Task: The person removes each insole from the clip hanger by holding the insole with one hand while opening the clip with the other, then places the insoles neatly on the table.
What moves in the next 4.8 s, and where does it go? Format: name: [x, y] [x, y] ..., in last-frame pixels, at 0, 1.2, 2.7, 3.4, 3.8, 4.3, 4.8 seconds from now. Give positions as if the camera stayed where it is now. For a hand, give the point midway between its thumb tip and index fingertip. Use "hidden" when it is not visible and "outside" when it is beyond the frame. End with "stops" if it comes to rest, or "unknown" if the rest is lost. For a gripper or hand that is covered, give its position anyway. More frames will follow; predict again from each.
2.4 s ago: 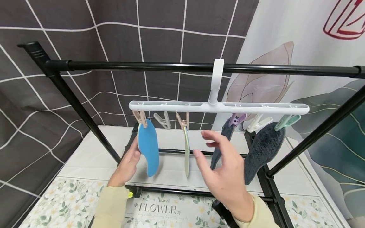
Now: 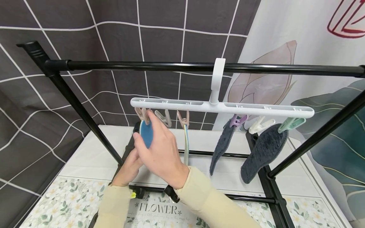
blue and pale yellow insole: [147, 136] [144, 136] hidden [155, 171] [154, 169] [151, 166] [147, 158]
white clip hanger: [219, 108] [215, 105] [212, 105] [212, 104] [213, 105] stops
right hand: [143, 122] [137, 122] [134, 125] [136, 126] [137, 123] stops

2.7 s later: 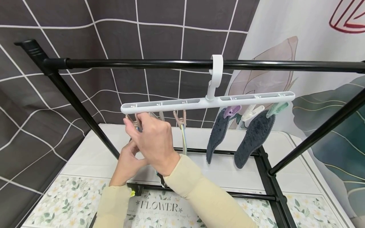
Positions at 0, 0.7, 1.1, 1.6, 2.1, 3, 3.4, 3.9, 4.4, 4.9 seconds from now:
blue and pale yellow insole: hidden [156, 170] [154, 167] [152, 164] [147, 156] [146, 159] [150, 162] [154, 171] [157, 180] [159, 191]
left hand: [153, 147] [153, 146] [152, 145] [150, 147] [150, 149] [151, 156] [157, 159] [159, 171] [159, 180] [159, 190]
right hand: [133, 123] [135, 124] [136, 122] [137, 121] [139, 121] [140, 121] stops

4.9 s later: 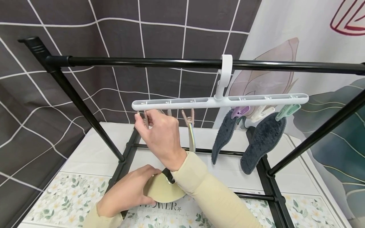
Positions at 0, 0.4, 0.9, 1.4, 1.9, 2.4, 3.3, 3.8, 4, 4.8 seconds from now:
blue and pale yellow insole: [160, 189] [161, 195] [162, 200] [163, 203] [164, 206] [164, 206] stops
left hand: [160, 189] [160, 196] [161, 202] [161, 205] [160, 207] [161, 207] [161, 207] [160, 208] [159, 207] [165, 209]
right hand: [143, 121] [142, 121] [143, 120] [142, 121] [141, 120] [140, 120] [141, 119] [141, 119] [140, 118] [140, 111]

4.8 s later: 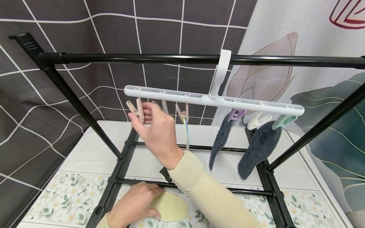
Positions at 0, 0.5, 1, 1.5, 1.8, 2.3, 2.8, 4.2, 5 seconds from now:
blue and pale yellow insole: [186, 138] [186, 138] [186, 138] [186, 138] [186, 138] [186, 138] [183, 154] [182, 153] [181, 152]
white clip hanger: [215, 101] [209, 101] stops
left hand: [164, 207] [168, 197] [174, 177] [179, 160] [180, 154] [184, 147] stops
right hand: [136, 110] [140, 112] [144, 118] [162, 123] [176, 121] [186, 116] [179, 112] stops

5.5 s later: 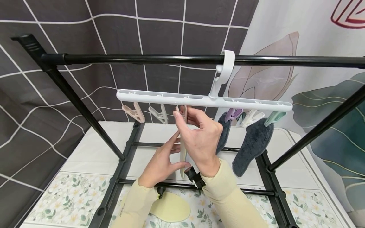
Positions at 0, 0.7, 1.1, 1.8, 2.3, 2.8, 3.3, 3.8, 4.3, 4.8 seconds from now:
white clip hanger: [210, 101] [211, 101] [210, 100] [212, 100] [212, 100] [212, 99] [213, 99] [215, 99] [216, 99] [218, 99]
left hand: [186, 148] [187, 148] [187, 149] [187, 149] [187, 149] [186, 148] [187, 149] [184, 148] [181, 148] [178, 153]
right hand: [181, 111] [182, 111] [183, 110] [185, 110] [185, 110] [186, 109] [187, 108] [189, 108] stops

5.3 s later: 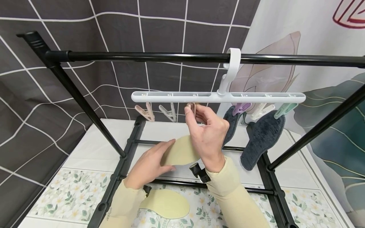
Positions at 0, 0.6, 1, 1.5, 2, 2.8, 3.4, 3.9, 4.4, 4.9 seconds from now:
blue and pale yellow insole: [182, 151] [178, 160] [175, 165] [173, 171] [172, 177] [167, 186] [165, 197] [164, 205] [162, 210] [162, 213]
left hand: [177, 154] [175, 162] [172, 167] [170, 173] [166, 178] [161, 188] [160, 196] [158, 203] [158, 211] [159, 214]

